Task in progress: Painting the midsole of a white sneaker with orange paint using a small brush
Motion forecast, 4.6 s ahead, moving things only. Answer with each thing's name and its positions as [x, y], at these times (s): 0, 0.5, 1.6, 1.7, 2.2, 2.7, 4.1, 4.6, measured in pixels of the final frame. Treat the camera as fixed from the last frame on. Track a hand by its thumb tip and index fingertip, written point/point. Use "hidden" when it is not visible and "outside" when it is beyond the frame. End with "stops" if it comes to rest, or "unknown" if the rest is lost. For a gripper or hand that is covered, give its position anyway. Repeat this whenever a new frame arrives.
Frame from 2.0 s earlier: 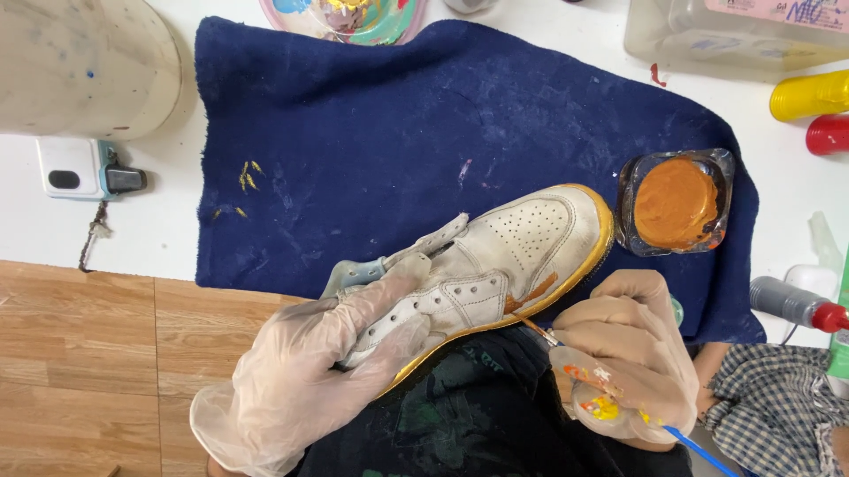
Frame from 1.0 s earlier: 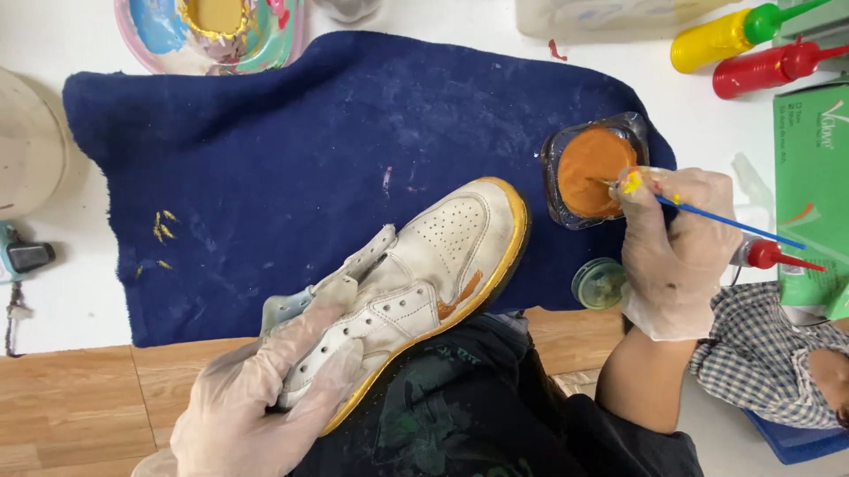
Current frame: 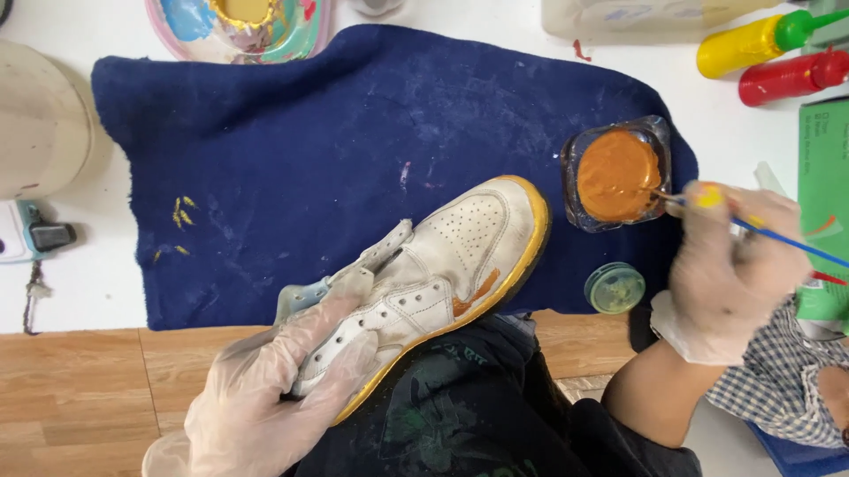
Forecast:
small blue paintbrush: [749, 228] [642, 349] [632, 366] [627, 367] [624, 373] [627, 374] [635, 372] [630, 378]
right hand: [707, 188]/[721, 207] [578, 353]/[583, 325] [622, 367]/[569, 331] [590, 370]/[561, 331] [595, 360]/[550, 345] [553, 365]/[544, 341] [564, 359]/[581, 331] [552, 356]/[568, 332]

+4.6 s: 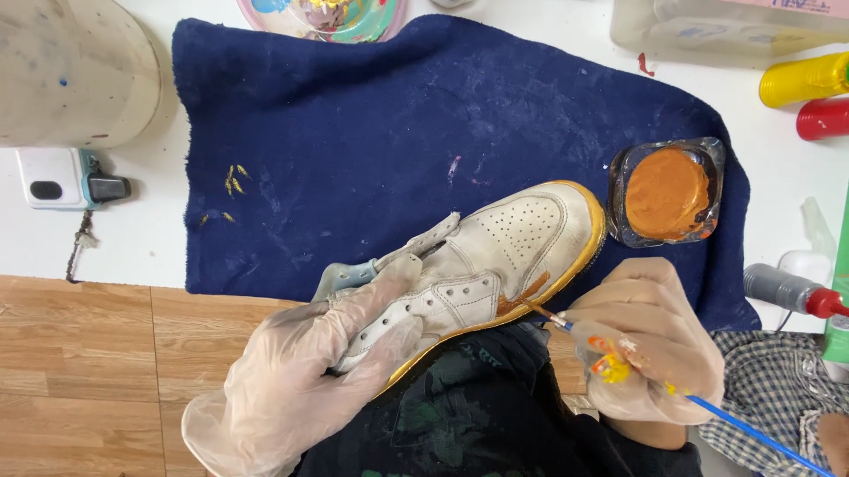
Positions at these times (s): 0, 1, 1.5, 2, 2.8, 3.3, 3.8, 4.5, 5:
small blue paintbrush: [677, 391] [658, 399] [648, 404] [644, 406] [646, 404] [642, 405] [640, 403] [656, 396] [665, 394]
right hand: [594, 361]/[615, 338] [676, 355]/[654, 333] [603, 369]/[587, 357] [569, 381]/[556, 348] [581, 375]/[570, 349] [586, 381]/[581, 359] [565, 370]/[580, 358] [571, 366]/[575, 346] [609, 375]/[585, 351]

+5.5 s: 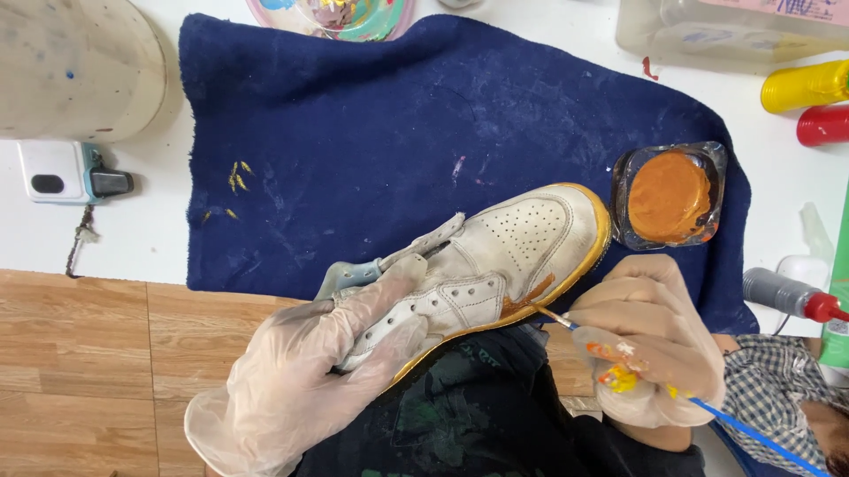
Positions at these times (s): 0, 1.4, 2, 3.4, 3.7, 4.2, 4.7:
small blue paintbrush: [677, 390] [832, 266] [809, 264] [707, 370] [710, 373] [722, 376] [705, 389]
right hand: [618, 370]/[584, 345] [810, 262]/[837, 259] [767, 228]/[775, 239] [622, 355]/[624, 332] [639, 355]/[610, 344] [646, 368]/[626, 349] [632, 371]/[612, 344]

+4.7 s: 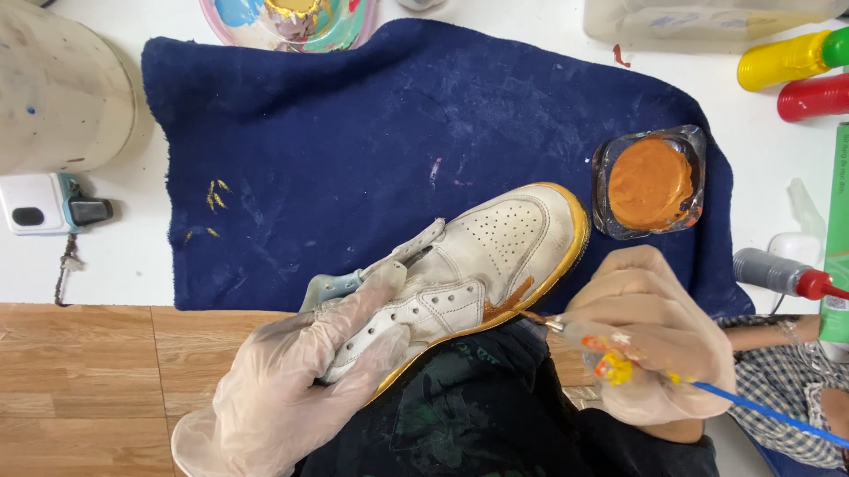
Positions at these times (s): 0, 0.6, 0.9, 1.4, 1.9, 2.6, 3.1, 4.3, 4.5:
small blue paintbrush: [682, 380] [680, 374] [677, 378] [664, 389] [655, 395] [629, 395] [645, 405] [637, 398] [641, 398]
right hand: [610, 366]/[590, 340] [609, 358]/[597, 334] [598, 364]/[595, 333] [587, 378]/[587, 341] [583, 382]/[583, 348] [566, 367]/[563, 349] [567, 375]/[571, 355] [562, 363]/[560, 345] [614, 396]/[575, 356]

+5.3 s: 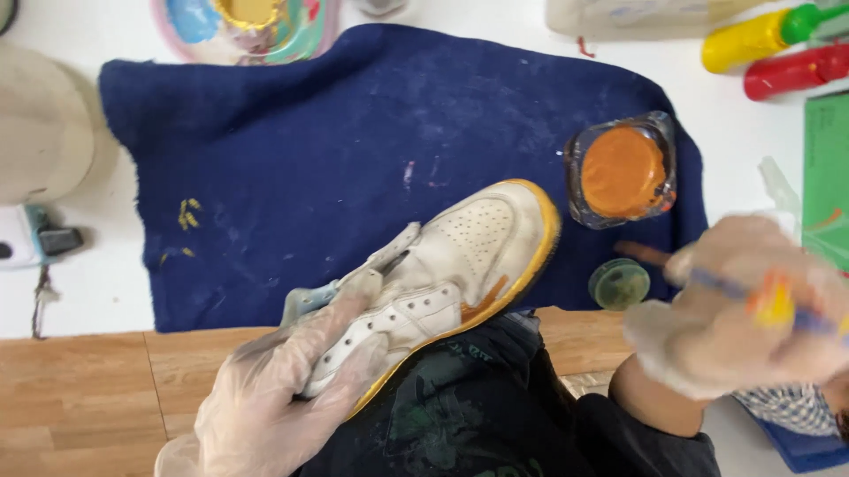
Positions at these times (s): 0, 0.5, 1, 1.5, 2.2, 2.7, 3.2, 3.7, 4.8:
small blue paintbrush: [749, 295] [717, 205] [741, 214] [680, 324] [662, 349] [657, 373] [629, 381] [635, 385] [606, 391]
right hand: [731, 270]/[777, 273] [657, 175]/[672, 176] [684, 186]/[699, 187] [605, 333]/[584, 317] [589, 333]/[585, 315] [584, 362]/[584, 335] [563, 365]/[567, 342] [566, 369]/[569, 345] [539, 359]/[541, 345]

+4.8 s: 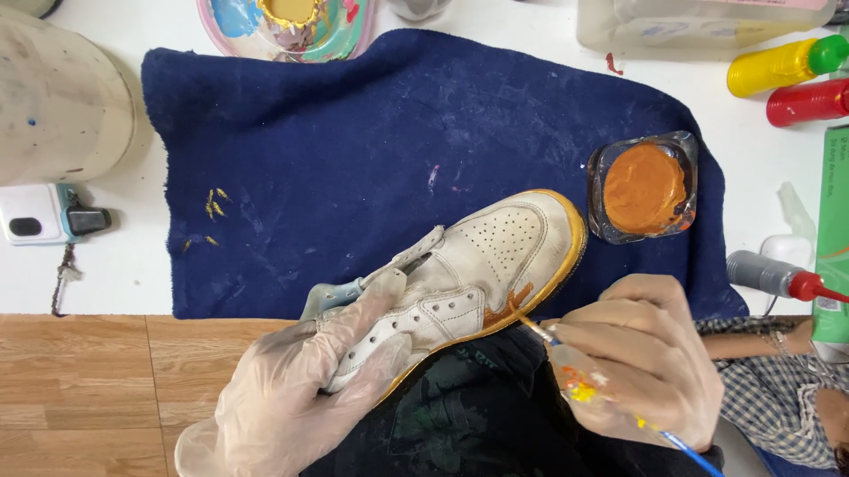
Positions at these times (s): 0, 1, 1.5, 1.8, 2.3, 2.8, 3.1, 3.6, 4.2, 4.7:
small blue paintbrush: [624, 403] [629, 399] [628, 404] [627, 403] [641, 394] [643, 401] [644, 396] [638, 396] [644, 402] [736, 246]
right hand: [556, 367]/[559, 353] [567, 377]/[576, 356] [558, 374]/[567, 352] [566, 369]/[564, 354] [579, 362]/[578, 343] [579, 374]/[581, 358] [574, 368]/[582, 351] [576, 365]/[577, 345] [582, 365]/[588, 359] [680, 208]/[689, 203]

